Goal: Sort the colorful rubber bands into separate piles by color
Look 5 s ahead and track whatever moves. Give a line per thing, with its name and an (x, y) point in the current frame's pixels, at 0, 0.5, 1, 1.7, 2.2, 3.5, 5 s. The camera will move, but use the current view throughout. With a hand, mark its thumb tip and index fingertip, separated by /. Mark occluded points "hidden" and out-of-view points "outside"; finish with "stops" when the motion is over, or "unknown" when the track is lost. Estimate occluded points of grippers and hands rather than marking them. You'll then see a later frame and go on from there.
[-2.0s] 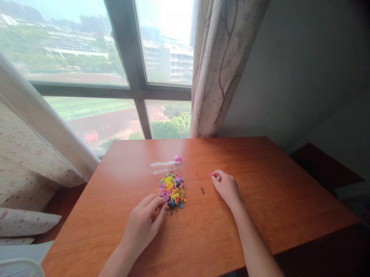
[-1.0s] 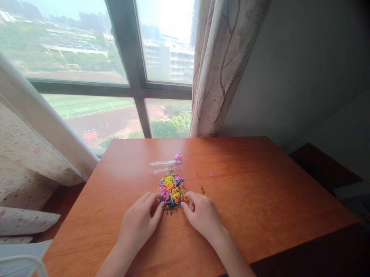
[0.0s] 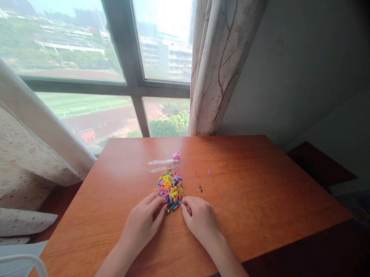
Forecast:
blue rubber band: (180, 202) (209, 188) (213, 186) stops
yellow rubber band: hidden hidden hidden hidden (179, 192) (183, 191) (223, 178)
left hand: (164, 206)/(167, 206) (163, 206)/(167, 205) (164, 205)/(166, 205) (162, 203)/(164, 193) (162, 202)/(163, 198) (165, 206)/(168, 204) (165, 206)/(167, 203)
right hand: (186, 205)/(184, 210) (212, 192)/(211, 195) (215, 190)/(214, 192) (179, 200)/(175, 192) (183, 198)/(180, 194) (188, 194)/(186, 197) (206, 190)/(203, 191)

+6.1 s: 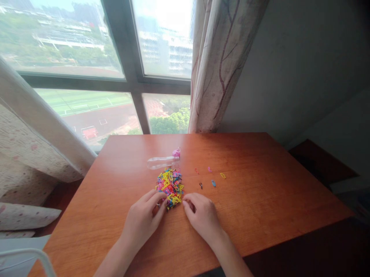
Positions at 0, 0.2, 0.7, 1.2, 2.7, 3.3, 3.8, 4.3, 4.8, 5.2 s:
black rubber band: hidden hidden (169, 207) (165, 207) (201, 187) stops
left hand: (165, 202)/(167, 201) (165, 202)/(166, 203) (166, 212)/(166, 212) (163, 210)/(165, 210) (172, 185)/(175, 185) (167, 202)/(170, 203) (166, 203)/(169, 202) (170, 211)/(175, 211) (167, 206)/(171, 205) (168, 206)/(173, 206)

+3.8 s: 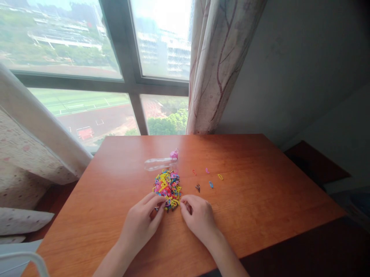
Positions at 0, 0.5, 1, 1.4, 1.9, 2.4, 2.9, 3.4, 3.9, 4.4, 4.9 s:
yellow rubber band: hidden (183, 195) (182, 195) (182, 195) (217, 179) (220, 179) stops
left hand: (163, 205)/(167, 205) (167, 213)/(173, 213) (164, 208)/(168, 207) (165, 208)/(170, 208) (165, 208)/(169, 208) (164, 209)/(169, 209) (165, 209)/(169, 209) (165, 209)/(169, 209) (165, 209)/(170, 208) (166, 209)/(171, 209) (163, 206)/(168, 203)
right hand: (184, 204)/(181, 207) (186, 203)/(182, 203) (188, 202)/(184, 204) (187, 200)/(185, 203) (219, 181)/(218, 183) (225, 179)/(223, 178) (224, 180)/(223, 184) (224, 181)/(224, 184) (196, 203)/(194, 207) (184, 206)/(182, 208) (185, 206)/(182, 210)

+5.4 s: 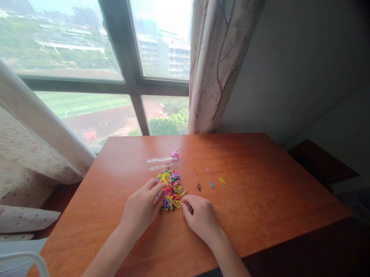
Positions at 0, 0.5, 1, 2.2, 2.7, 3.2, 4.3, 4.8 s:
red rubber band: (168, 189) (168, 189) (163, 188) (195, 170) (194, 172) stops
yellow rubber band: hidden hidden hidden hidden hidden (178, 203) (183, 197) (223, 182)
left hand: (163, 191)/(166, 189) (163, 191)/(165, 192) (161, 187)/(163, 186) (195, 168)/(195, 166) (192, 167)/(192, 163) (165, 201)/(168, 200) (159, 211)/(161, 212) (160, 213)/(160, 214)
right hand: (185, 204)/(183, 208) (186, 204)/(183, 208) (186, 205)/(183, 207) (186, 204)/(183, 206) (186, 204)/(182, 206) (184, 206)/(182, 208) (188, 202)/(186, 206) (227, 185)/(227, 187)

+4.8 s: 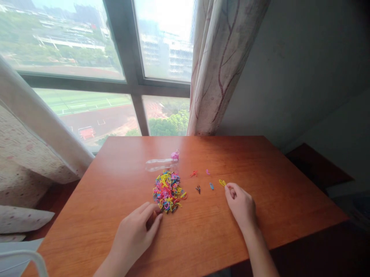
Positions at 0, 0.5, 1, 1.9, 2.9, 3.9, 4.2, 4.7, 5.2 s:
yellow rubber band: hidden hidden hidden hidden (183, 195) (183, 195) (183, 196) (184, 198) (183, 203)
left hand: (159, 215)/(160, 215) (158, 216)/(160, 214) (160, 217)/(161, 214) (179, 198)/(180, 200) (173, 198)/(176, 199) (161, 218)/(166, 216) stops
right hand: (227, 187)/(226, 189) (219, 189)/(218, 190) (198, 200)/(195, 202) (193, 207)/(190, 210) (192, 207)/(190, 212) (190, 201)/(188, 198) (189, 200)/(188, 200) (189, 201)/(188, 203) (189, 200)/(187, 204)

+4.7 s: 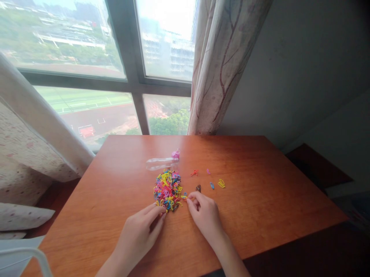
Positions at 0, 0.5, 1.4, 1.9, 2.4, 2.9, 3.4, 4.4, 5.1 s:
red rubber band: (188, 198) (187, 199) (195, 175) (195, 175) (195, 175) (195, 175) (195, 175) (195, 175) hidden
yellow rubber band: (184, 197) (183, 202) (183, 202) (183, 202) (182, 206) (182, 209) (215, 186) (222, 183) (222, 183)
blue rubber band: hidden (185, 201) (185, 201) (184, 203) (180, 205) (180, 204) (181, 207) (183, 207) (213, 184)
left hand: (162, 216)/(166, 215) (162, 216)/(167, 215) (162, 216)/(166, 215) (162, 216)/(166, 214) (176, 209)/(179, 206) (175, 210)/(180, 212) (173, 214)/(178, 215) (179, 209)/(179, 212) (207, 185)/(207, 189)
right hand: (189, 200)/(188, 203) (189, 200)/(187, 203) (193, 195)/(190, 197) (189, 206)/(187, 208) (187, 210)/(184, 211) (188, 210)/(184, 212) (218, 190)/(216, 191) (202, 203)/(198, 203) (203, 210)/(198, 211)

